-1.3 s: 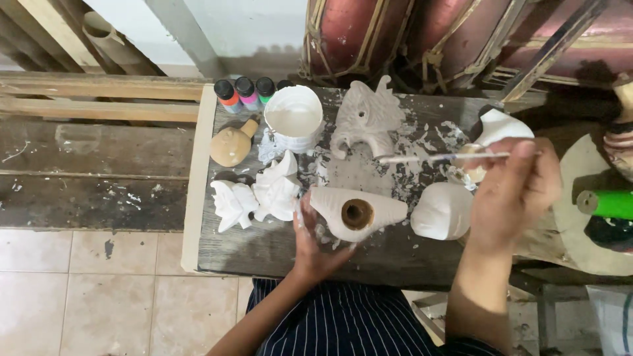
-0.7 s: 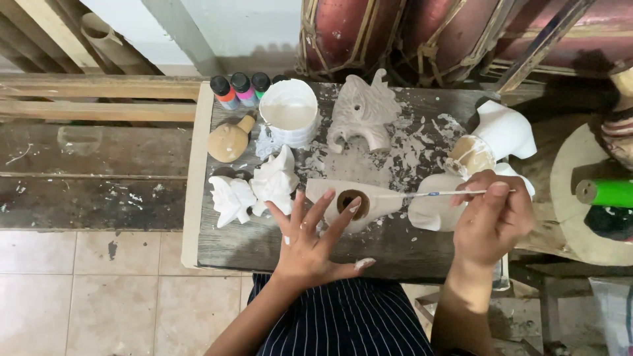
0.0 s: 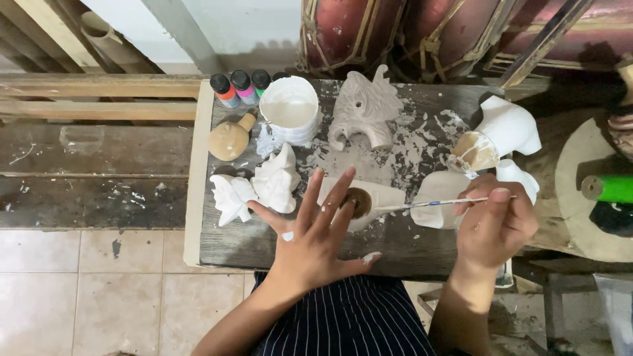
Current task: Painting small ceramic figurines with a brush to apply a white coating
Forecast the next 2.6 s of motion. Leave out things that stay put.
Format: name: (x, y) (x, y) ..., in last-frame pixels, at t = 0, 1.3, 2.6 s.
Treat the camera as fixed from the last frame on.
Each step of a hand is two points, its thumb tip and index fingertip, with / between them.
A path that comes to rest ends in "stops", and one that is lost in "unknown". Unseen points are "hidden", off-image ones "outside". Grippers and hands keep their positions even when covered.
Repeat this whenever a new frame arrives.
thin paintbrush: (443, 203) (442, 200) (461, 192)
left hand: (378, 259)/(345, 214) (373, 245)/(344, 220) (364, 240)/(345, 204)
right hand: (502, 190)/(479, 202) (498, 189)/(472, 195) (521, 192)/(493, 196)

